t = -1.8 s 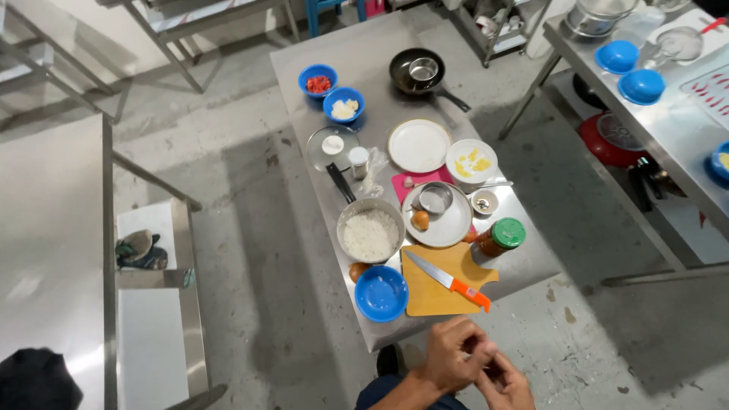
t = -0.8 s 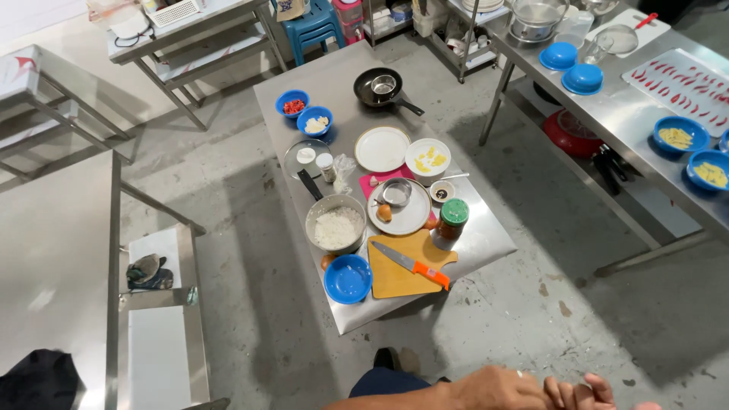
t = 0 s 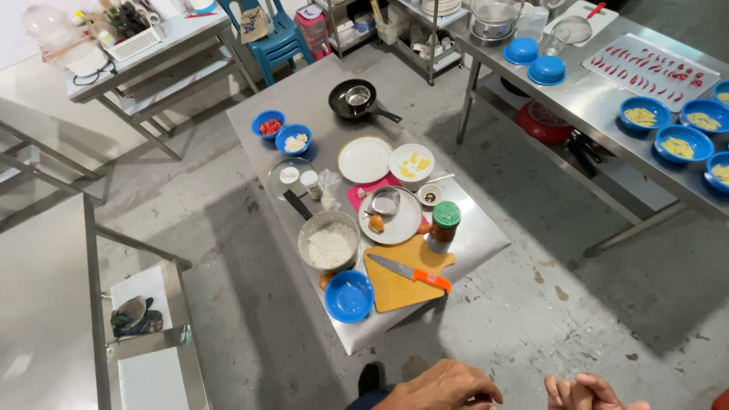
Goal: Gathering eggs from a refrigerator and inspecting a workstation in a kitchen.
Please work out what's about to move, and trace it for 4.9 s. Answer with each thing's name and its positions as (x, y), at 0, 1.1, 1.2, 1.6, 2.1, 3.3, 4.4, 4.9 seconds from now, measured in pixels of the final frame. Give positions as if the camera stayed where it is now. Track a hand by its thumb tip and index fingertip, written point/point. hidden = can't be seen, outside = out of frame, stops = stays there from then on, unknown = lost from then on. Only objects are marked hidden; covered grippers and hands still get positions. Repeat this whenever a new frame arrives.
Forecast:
left hand: (489, 408)/(488, 402) (414, 360)/(423, 357) (416, 360)/(425, 358) (416, 359)/(425, 350) (416, 362)/(414, 352) (408, 403)/(415, 382) outside outside
right hand: (642, 400)/(584, 374) (506, 326)/(457, 323) (504, 326)/(456, 323) (502, 327)/(454, 324) (498, 329)/(450, 325) (419, 396)/(432, 354) outside outside

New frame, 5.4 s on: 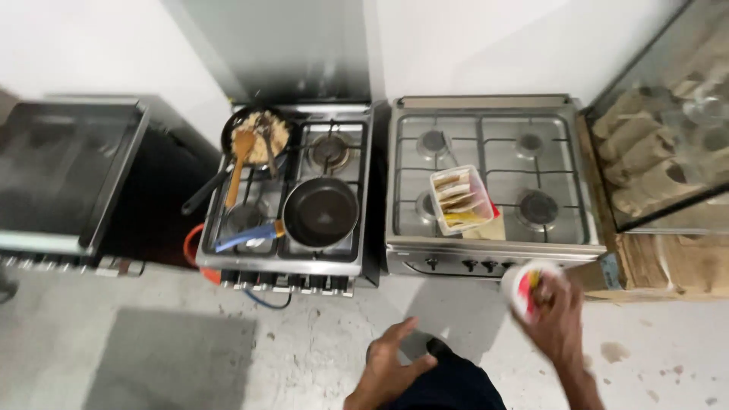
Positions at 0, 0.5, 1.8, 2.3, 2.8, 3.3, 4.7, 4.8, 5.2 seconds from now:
round white tub with red and yellow lid label: (533, 290) outside (621, 323) (548, 222) (555, 209) (555, 209) hidden hidden hidden
left hand: (430, 358)/(413, 320) outside/(577, 392) (589, 313)/(572, 291) (530, 260)/(504, 241) (529, 324)/(513, 319) (588, 352)/(571, 342) outside outside outside
right hand: (513, 307)/(551, 275) outside (626, 332)/(622, 321) (558, 229)/(554, 229) (556, 214)/(570, 190) (612, 377)/(540, 371) outside outside outside

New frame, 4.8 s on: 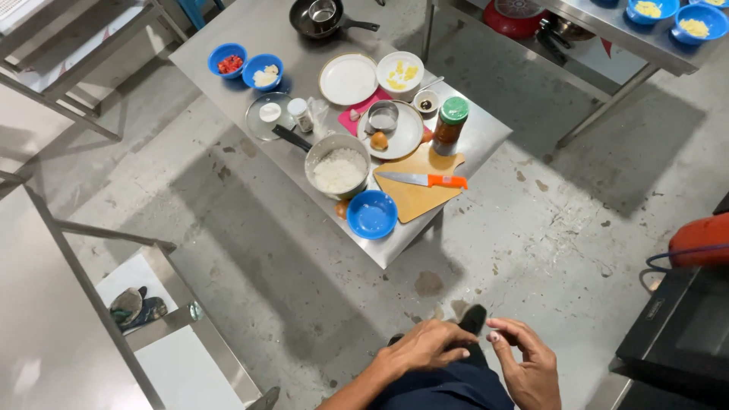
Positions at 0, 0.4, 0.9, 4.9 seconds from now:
left hand: (466, 355)/(476, 338) (535, 294)/(546, 279) (516, 241)/(523, 227) outside
right hand: (496, 334)/(494, 321) (563, 283)/(561, 273) (584, 239)/(583, 231) outside

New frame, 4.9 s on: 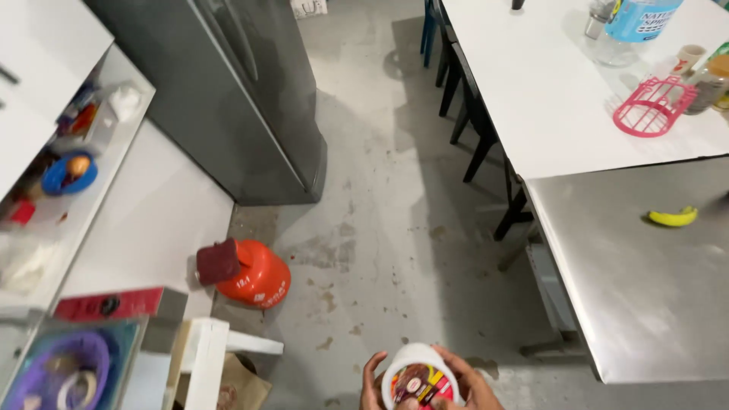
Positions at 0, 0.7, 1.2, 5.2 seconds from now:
round white tub with red and yellow lid label: (419, 383) (362, 149) (320, 81) hidden
left hand: outside/(384, 370) (357, 149)/(354, 153) (319, 84)/(318, 90) (304, 33)/(301, 39)
right hand: (434, 398)/(433, 353) (414, 109)/(415, 113) (320, 20)/(318, 24) (290, 73)/(294, 85)

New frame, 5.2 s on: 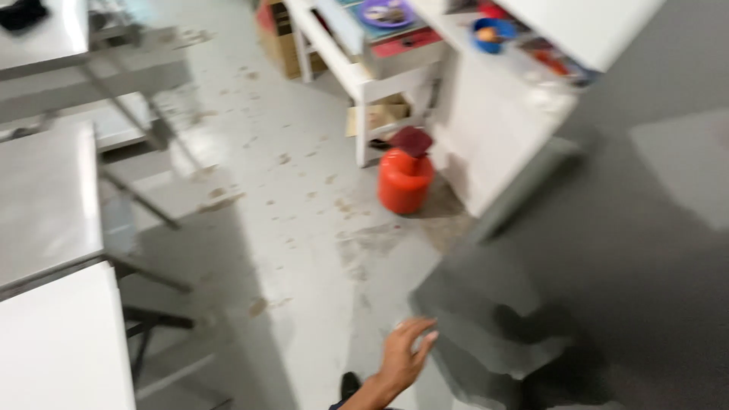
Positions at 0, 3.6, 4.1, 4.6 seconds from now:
left hand: (434, 335)/(432, 322) (119, 33)/(124, 39) outside unknown

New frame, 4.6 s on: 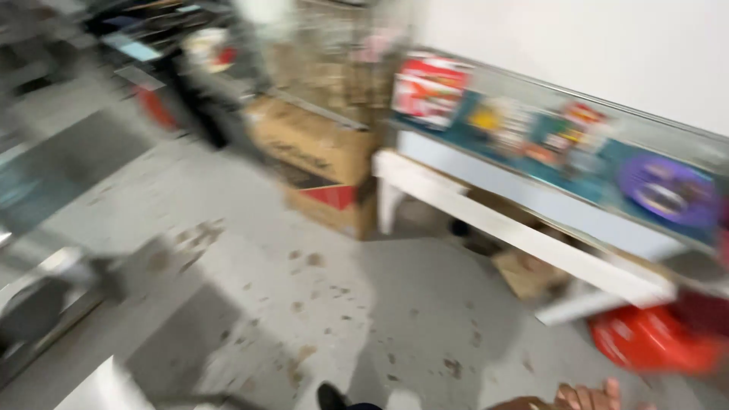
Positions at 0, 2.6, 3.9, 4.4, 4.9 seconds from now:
right hand: (618, 385)/(603, 406) (526, 360)/(512, 346) (234, 212)/(229, 207) (131, 176)/(129, 176) outside

